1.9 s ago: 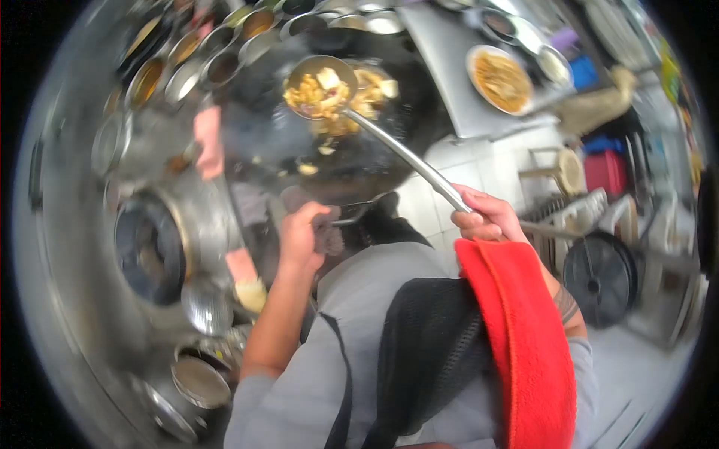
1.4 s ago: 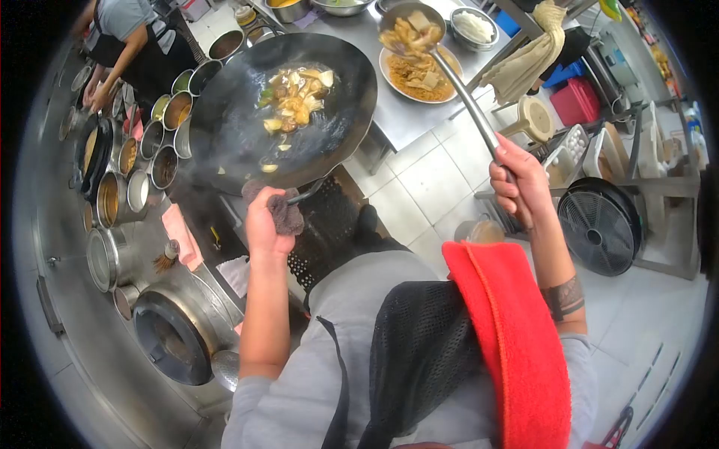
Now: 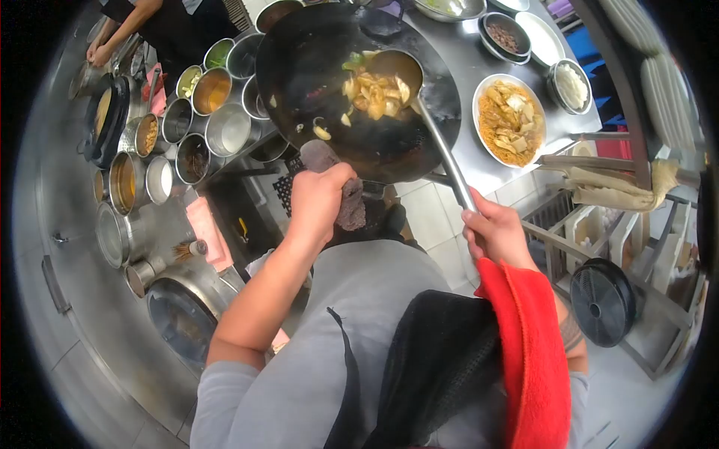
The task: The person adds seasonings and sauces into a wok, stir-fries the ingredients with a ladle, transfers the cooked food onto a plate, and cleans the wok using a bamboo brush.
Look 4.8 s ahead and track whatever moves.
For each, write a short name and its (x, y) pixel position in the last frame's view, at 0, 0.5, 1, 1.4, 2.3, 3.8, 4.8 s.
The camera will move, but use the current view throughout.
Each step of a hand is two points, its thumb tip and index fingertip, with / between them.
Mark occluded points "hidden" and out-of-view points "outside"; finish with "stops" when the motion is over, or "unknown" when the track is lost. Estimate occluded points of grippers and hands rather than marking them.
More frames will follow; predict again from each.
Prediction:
black wok: (357, 94) (361, 96) (371, 112) (375, 110) (366, 107) (360, 105) (362, 138)
long-handled steel ladle: (436, 137) (393, 143) (467, 176) (555, 187) (476, 118) (479, 138) (436, 192)
dark grey-brown cloth: (344, 193) (345, 200) (352, 217) (351, 218) (346, 214) (339, 200) (355, 229)
left hand: (348, 173)/(351, 185) (352, 185)/(355, 194) (355, 196)/(360, 200) (354, 195)/(360, 198) (350, 194)/(353, 196) (342, 180)/(345, 186) (355, 206)/(357, 210)
right hand: (467, 212)/(463, 192) (458, 199)/(439, 191) (513, 225)/(501, 218) (558, 260)/(554, 238) (501, 197)/(505, 167) (524, 200)/(514, 175) (481, 237)/(465, 212)

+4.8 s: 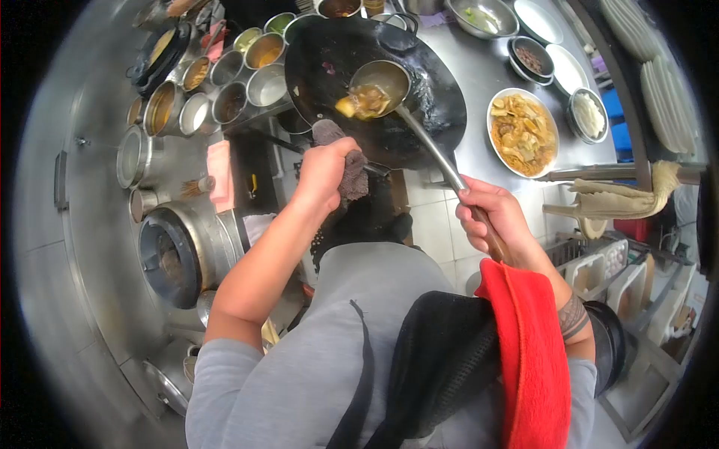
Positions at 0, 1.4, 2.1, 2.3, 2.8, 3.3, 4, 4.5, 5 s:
black wok: (375, 92) (363, 118) (283, 171) (230, 217) (187, 249) stops
long-handled steel ladle: (429, 146) (556, 197) (365, 158) (286, 174) (161, 181) (152, 199) (154, 175) stops
dark grey-brown cloth: (349, 166) (323, 212) (258, 290) (237, 313) (218, 268) (244, 287) hidden hidden (284, 272)
left hand: (354, 144)/(356, 150) (330, 188)/(330, 190) (247, 270)/(256, 273) (219, 297)/(223, 299) (205, 266)/(209, 266) (227, 279)/(240, 283) (187, 232)/(166, 256) (144, 197)/(139, 223) (110, 272)/(108, 237)
right hand: (466, 194)/(456, 178) (535, 272)/(551, 249) (428, 218)/(424, 194) (362, 207)/(349, 185) (190, 175)/(190, 174) (162, 180)/(165, 184) (167, 137)/(169, 147) (166, 134)/(170, 142) (166, 156)/(167, 155)

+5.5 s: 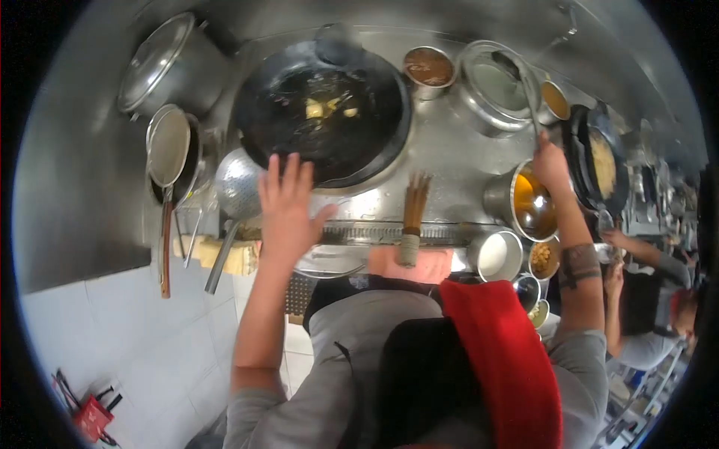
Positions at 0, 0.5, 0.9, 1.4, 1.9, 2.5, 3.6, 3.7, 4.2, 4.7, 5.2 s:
long-handled steel ladle: (532, 112) (527, 123) (465, 154) (480, 126) (525, 115) (451, 145) (433, 212) stops
dark grey-brown cloth: (271, 247) (271, 247) (271, 247) (271, 247) (273, 243) (276, 239) (283, 242) (277, 247) (282, 247) (322, 199) (335, 197)
bamboo wok brush: (413, 219) (413, 219) (413, 219) (413, 219) (413, 219) (413, 219) (408, 213) (408, 227) (388, 158) (308, 93) (307, 85)
left hand: (334, 210)/(308, 168) (337, 213)/(311, 176) (315, 227)/(294, 188) (323, 229)/(297, 189) (330, 159)/(311, 137) (274, 235)/(259, 234) (278, 255)/(265, 245) (272, 254)/(268, 249) (280, 251)/(260, 241) (279, 182)/(301, 190) (315, 177)/(318, 181)
right hand: (538, 149)/(538, 131) (546, 138)/(544, 143) (508, 197)/(490, 208) (495, 201)/(500, 167) (540, 124)/(542, 130) (496, 186)/(495, 192) (395, 246)/(415, 233) (403, 246)/(412, 239) (403, 216)/(407, 183) (324, 110)/(328, 100) (326, 99)/(331, 95)

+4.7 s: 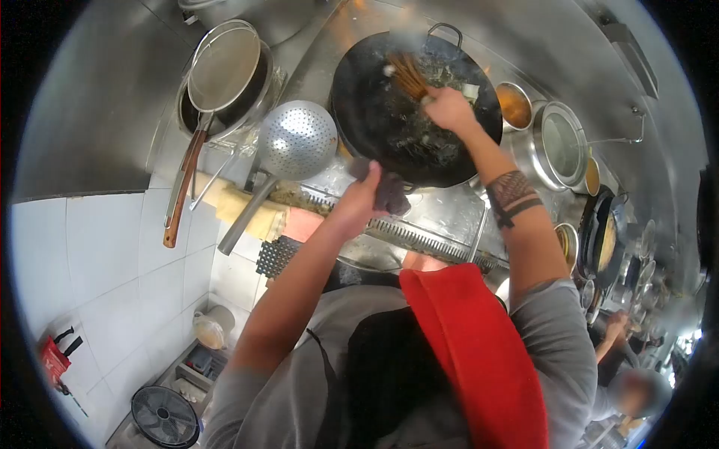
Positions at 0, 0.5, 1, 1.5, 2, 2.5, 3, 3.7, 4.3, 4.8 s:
black wok: (416, 109) (418, 108) (418, 108) (398, 110) (454, 123) (411, 132) (416, 107) stops
long-handled steel ladle: (480, 230) (480, 230) (480, 230) (480, 230) (480, 230) (480, 230) (474, 247) (570, 187) (585, 209) (501, 244)
dark grey-brown cloth: (386, 191) (394, 190) (390, 189) (347, 190) (405, 206) (374, 233) (381, 178) (344, 267) (370, 187) (333, 260)
bamboo wok brush: (412, 81) (413, 72) (396, 74) (375, 174) (432, 207) (464, 232) (444, 252) stops
left hand: (372, 165)/(384, 180) (398, 171)/(396, 175) (393, 171)/(392, 173) (357, 177)/(357, 179) (418, 234)/(396, 223) (393, 242)/(378, 234) (391, 164)/(389, 169) (355, 255)/(368, 256) (374, 158)/(377, 176) (346, 244)/(349, 251)
right hand: (430, 108)/(432, 99) (434, 98)/(435, 95) (417, 107)/(417, 103) (397, 227)/(403, 190) (439, 256)/(440, 217) (457, 287)/(468, 255) (450, 290)/(460, 290) (563, 205)/(559, 207) (611, 270)/(592, 259) (468, 298)/(475, 296)

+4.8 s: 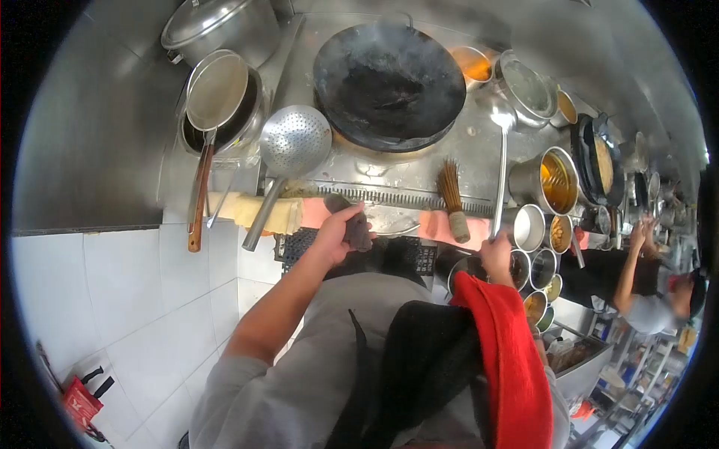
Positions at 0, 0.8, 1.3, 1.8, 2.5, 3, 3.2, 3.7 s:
long-handled steel ladle: (501, 180) (483, 190) stops
dark grey-brown cloth: (353, 224) (380, 146) (386, 149) (398, 152) (392, 146) (394, 148) (389, 153) (347, 153)
bamboo wok brush: (453, 201) (463, 130) (373, 55) (423, 96) (361, 71) (400, 104) (393, 56) (375, 124)
left hand: (361, 202)/(366, 210) (385, 128)/(385, 137) (386, 132)/(393, 146) (396, 131)/(402, 143) (393, 127)/(394, 137) (391, 124)/(397, 134) (386, 136)/(387, 138) (360, 152)/(357, 162)
right hand: (489, 237)/(495, 234) (481, 178)/(482, 154) (378, 78)/(382, 71) (434, 103)/(437, 103) (384, 96)/(377, 80) (421, 108)/(410, 104) (411, 82)/(411, 81) (397, 165)/(391, 135)

